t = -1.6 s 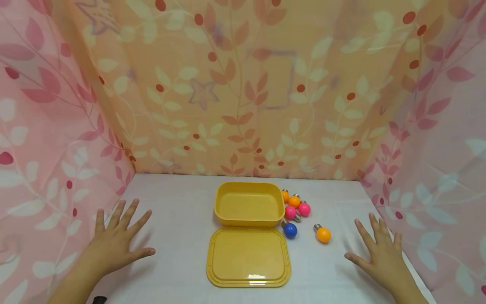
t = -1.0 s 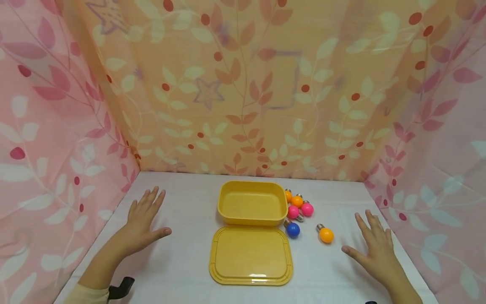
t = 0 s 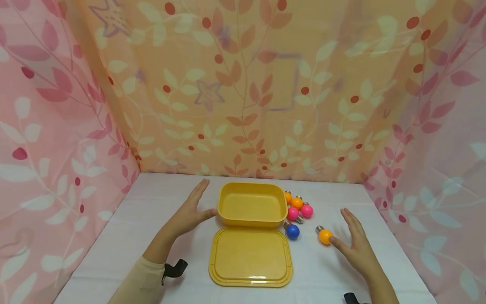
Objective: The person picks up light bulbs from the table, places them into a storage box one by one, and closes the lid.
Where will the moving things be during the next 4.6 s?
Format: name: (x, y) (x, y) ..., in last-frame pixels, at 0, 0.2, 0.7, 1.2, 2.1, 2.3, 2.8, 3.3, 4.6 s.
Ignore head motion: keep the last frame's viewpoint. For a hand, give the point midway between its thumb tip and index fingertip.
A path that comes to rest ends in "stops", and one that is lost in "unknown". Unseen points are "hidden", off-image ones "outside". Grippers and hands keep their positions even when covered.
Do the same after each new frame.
orange light bulb: (325, 236) (325, 236) (325, 236) (325, 236) (325, 236) (325, 236) (327, 230) (316, 209) (275, 185)
left hand: (210, 197) (217, 201) (218, 204) (220, 207) stops
right hand: (335, 225) (334, 226) (334, 229) (329, 232) (328, 236) (328, 236) (332, 232) (321, 212) (276, 185)

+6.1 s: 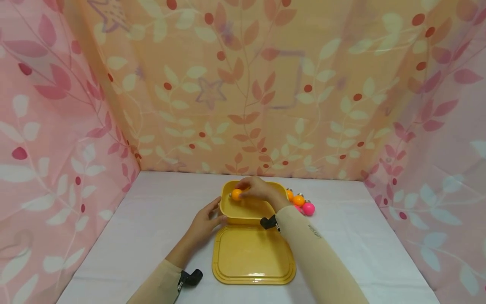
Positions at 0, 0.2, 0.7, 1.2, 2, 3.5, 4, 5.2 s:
blue light bulb: (295, 229) (295, 229) (295, 229) (295, 229) (295, 229) (295, 228) (295, 229) (300, 213)
right hand: (236, 193) (236, 194) (245, 192) (265, 204) (291, 223) (296, 230) (296, 230) (302, 215)

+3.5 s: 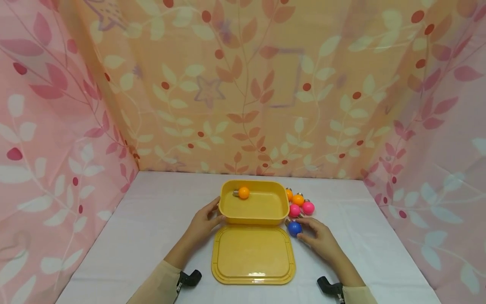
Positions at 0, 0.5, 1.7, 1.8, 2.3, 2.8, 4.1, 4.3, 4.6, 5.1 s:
blue light bulb: (295, 228) (295, 229) (300, 212) (297, 211) (284, 197) (264, 187) (240, 203) stops
right hand: (296, 229) (296, 230) (302, 215) (300, 213) (286, 197) (265, 187) (241, 203) (242, 202) (249, 200) (273, 206)

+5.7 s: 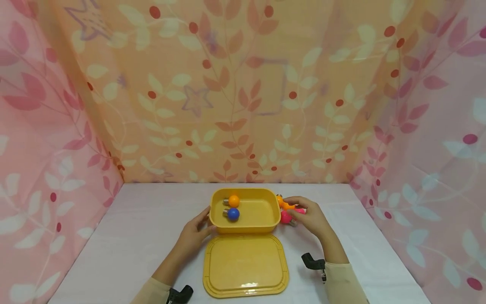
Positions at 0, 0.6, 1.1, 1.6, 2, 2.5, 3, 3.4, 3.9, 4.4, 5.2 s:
pink light bulb: (300, 211) (300, 211) (300, 211) (300, 211) (301, 211) (301, 210) (303, 208) (305, 204) (301, 199) (289, 194) (264, 191)
right hand: (285, 207) (308, 203) (307, 208) (301, 212) (301, 213) (302, 212) (304, 209) (307, 205) (304, 200) (290, 195) (263, 191)

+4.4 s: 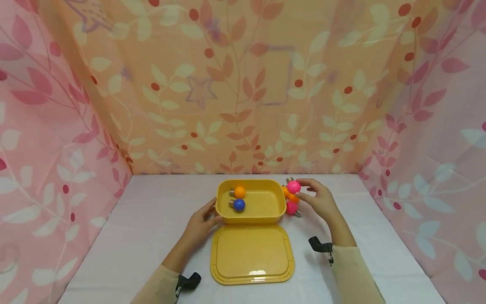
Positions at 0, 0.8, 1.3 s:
pink light bulb: (293, 187) (269, 183) (255, 189)
right hand: (296, 187) (268, 183) (256, 189)

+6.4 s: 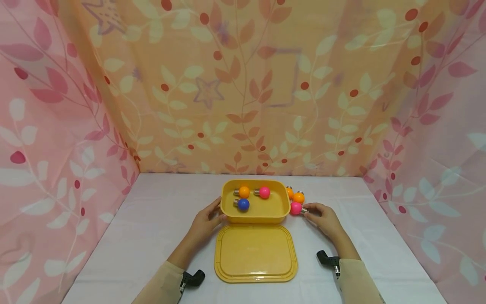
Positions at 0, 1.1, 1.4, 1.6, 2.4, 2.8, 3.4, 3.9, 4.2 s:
pink light bulb: (296, 209) (298, 199) (291, 192) (287, 189) (265, 193) (254, 199) (254, 204) (265, 209) (265, 209)
right hand: (303, 212) (306, 203) (300, 194) (295, 191) (271, 191) (260, 195) (259, 200) (263, 196) (269, 193)

